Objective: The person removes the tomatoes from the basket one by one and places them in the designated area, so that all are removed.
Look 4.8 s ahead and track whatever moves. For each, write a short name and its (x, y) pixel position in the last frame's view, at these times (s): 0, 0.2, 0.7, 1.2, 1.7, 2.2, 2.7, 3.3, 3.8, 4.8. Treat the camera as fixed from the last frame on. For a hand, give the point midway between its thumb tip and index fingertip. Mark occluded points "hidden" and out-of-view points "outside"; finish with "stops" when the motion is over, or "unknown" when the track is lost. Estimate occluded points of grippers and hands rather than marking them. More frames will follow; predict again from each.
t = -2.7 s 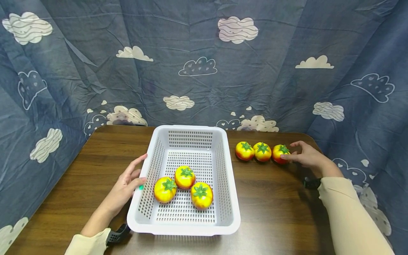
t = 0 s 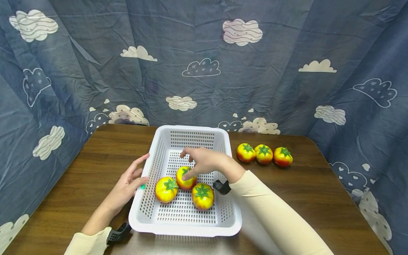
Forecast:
yellow-red tomato: (186, 178) (186, 178) (186, 178) (186, 178) (186, 178) (186, 173) (189, 163) (199, 155) (209, 151) (228, 152)
right hand: (188, 167) (188, 170) (189, 175) (190, 175) (190, 175) (190, 170) (194, 161) (203, 153) (214, 148) (233, 150)

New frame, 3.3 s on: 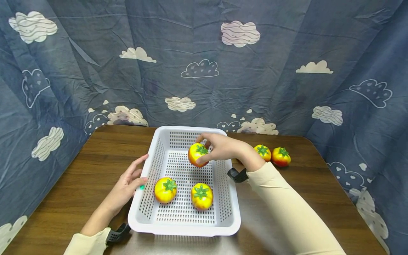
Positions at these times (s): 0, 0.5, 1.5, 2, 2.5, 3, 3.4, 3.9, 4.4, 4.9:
yellow-red tomato: (198, 155) (208, 151) (226, 152) (234, 152) (240, 155) (242, 162) (243, 167) (244, 171) (246, 171) (248, 171)
right hand: (202, 153) (213, 149) (231, 150) (240, 151) (247, 153) (248, 159) (248, 164) (249, 167) (251, 168) (253, 167)

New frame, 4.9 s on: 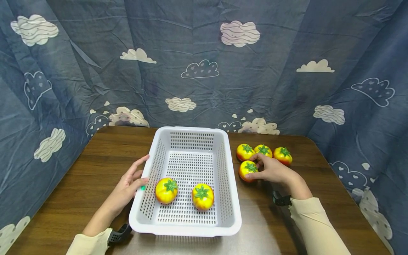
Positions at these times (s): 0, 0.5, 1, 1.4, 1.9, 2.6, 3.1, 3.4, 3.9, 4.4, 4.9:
right hand: (254, 168) (257, 164) (251, 154) (233, 146) (210, 144) (177, 160) (171, 175) (171, 180) (169, 184) (169, 187) (170, 188)

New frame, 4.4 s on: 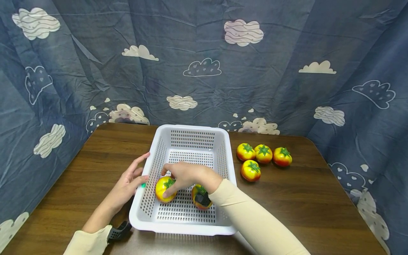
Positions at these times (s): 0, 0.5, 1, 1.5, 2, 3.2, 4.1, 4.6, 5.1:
yellow-red tomato: (166, 190) (166, 189) (167, 190) (167, 190) (168, 183) (192, 164) (214, 155) (228, 155) (240, 157)
right hand: (170, 185) (170, 186) (171, 186) (171, 186) (171, 180) (196, 160) (219, 151) (234, 151) (246, 152)

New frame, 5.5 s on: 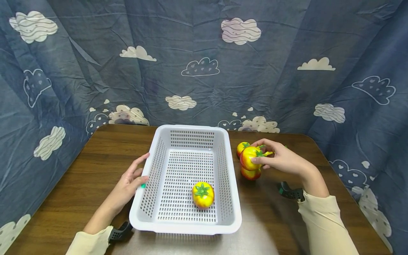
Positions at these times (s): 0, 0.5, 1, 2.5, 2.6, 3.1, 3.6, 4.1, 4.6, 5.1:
yellow-red tomato: (252, 159) (264, 164) (270, 169) stops
right hand: (257, 154) (271, 158) (275, 163) (275, 168) (274, 168) (275, 167) (276, 165) (273, 156) (257, 151) (235, 157)

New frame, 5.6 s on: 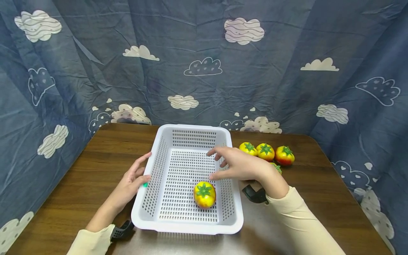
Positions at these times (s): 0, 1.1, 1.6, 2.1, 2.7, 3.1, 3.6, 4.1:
yellow-red tomato: (205, 195) (205, 195) (203, 192) (205, 193) (203, 193) (202, 192) (198, 189) (196, 188)
right hand: (214, 166) (202, 185) (200, 184) (203, 189) (205, 190) (203, 190) (200, 189) (198, 186)

